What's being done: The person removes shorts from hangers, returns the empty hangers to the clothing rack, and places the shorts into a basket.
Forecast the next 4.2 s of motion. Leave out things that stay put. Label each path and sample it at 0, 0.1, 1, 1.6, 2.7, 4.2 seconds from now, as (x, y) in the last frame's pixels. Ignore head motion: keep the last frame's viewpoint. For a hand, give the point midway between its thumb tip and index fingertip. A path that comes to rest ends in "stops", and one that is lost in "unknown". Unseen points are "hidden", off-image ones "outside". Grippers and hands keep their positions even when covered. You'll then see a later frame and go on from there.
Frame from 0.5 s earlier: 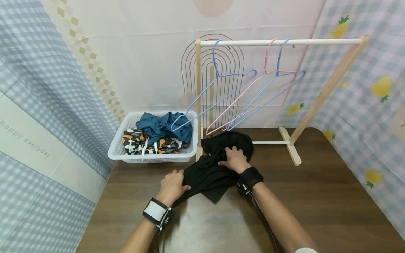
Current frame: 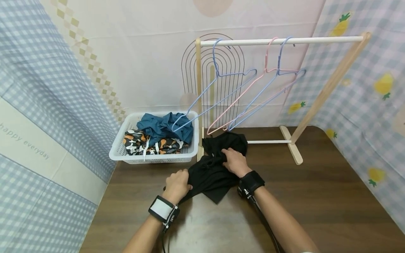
black shorts: (214, 167) (214, 168) (210, 172) (201, 171) (176, 158) (154, 134)
left hand: (191, 181) (191, 181) (191, 176) (186, 170) (161, 159) (141, 127)
right hand: (223, 157) (223, 158) (219, 159) (210, 155) (178, 149) (160, 131)

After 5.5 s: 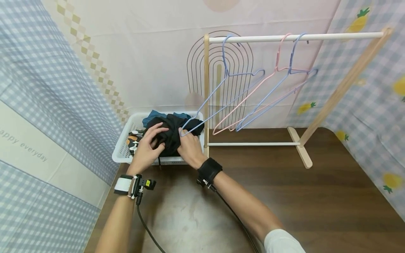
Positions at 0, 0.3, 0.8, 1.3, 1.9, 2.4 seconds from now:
black shorts: (171, 135) (173, 135) (176, 137) (181, 135) stops
left hand: (168, 136) (171, 136) (173, 141) (178, 143) (184, 143) (183, 140)
right hand: (181, 136) (183, 141) (180, 148) (183, 149) stops

